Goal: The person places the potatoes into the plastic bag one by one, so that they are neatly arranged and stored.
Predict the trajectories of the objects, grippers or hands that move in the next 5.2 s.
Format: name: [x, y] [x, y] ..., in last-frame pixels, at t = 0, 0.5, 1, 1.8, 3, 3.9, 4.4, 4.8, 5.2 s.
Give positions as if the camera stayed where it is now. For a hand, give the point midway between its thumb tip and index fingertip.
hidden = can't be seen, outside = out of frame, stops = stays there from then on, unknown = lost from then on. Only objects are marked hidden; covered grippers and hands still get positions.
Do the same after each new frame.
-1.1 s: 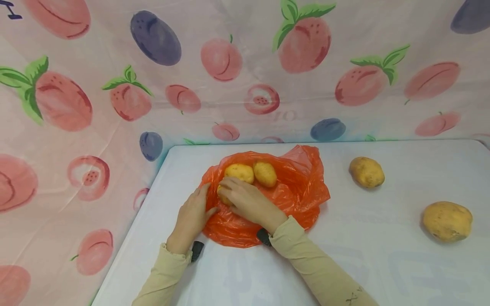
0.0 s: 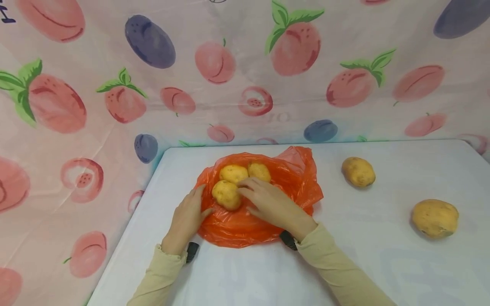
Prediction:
right hand: [243, 200] [257, 200] [272, 197] [293, 191] [320, 173] [335, 170] [348, 171] [360, 169] [358, 170]

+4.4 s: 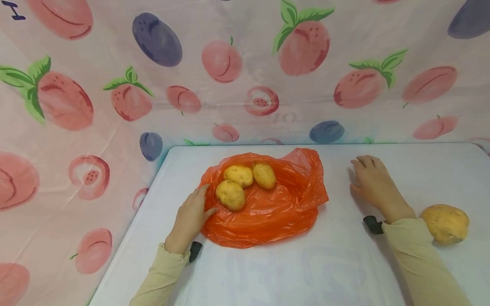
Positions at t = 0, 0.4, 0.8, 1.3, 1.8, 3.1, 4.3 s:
yellow potato: hidden hidden hidden [362, 171] [350, 172] [326, 168] [287, 180]
right hand: [354, 173] [367, 171] [365, 172] [352, 170] [337, 170] [316, 170] [277, 184]

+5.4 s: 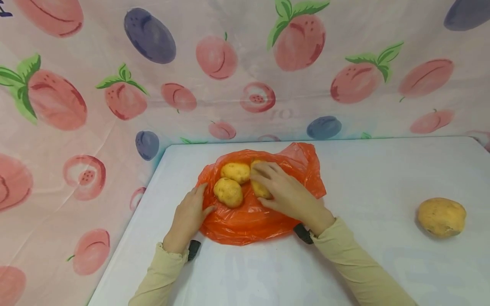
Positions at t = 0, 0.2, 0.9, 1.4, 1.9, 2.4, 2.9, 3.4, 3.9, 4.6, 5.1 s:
yellow potato: [262, 183] [259, 186] [253, 189] [254, 194] [254, 193] [260, 196] stops
right hand: [255, 188] [251, 191] [245, 195] [246, 198] [246, 198] [258, 198] [280, 196] [303, 192] [327, 189] [368, 194] [394, 193]

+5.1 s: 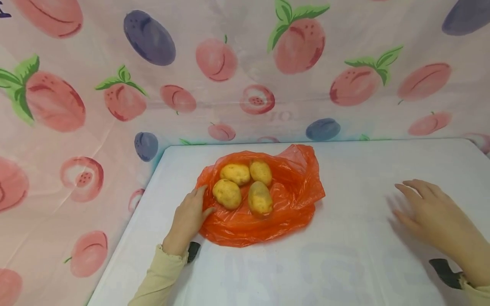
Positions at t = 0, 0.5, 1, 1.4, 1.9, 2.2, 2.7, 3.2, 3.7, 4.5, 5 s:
large yellow potato: [438, 218] [436, 218] [437, 218] [438, 218] [434, 212] [414, 203] [383, 194] [363, 190] [342, 185] [302, 177] [289, 176]
right hand: [392, 196] [424, 209] [422, 209] [423, 208] [419, 205] [399, 200] [370, 194] [349, 191] [328, 187] [288, 180] [277, 185]

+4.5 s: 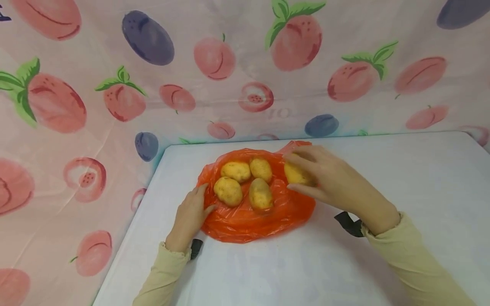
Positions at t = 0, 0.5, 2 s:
large yellow potato: [302, 172] [289, 172] [283, 186]
right hand: [288, 176] [277, 181] [272, 186]

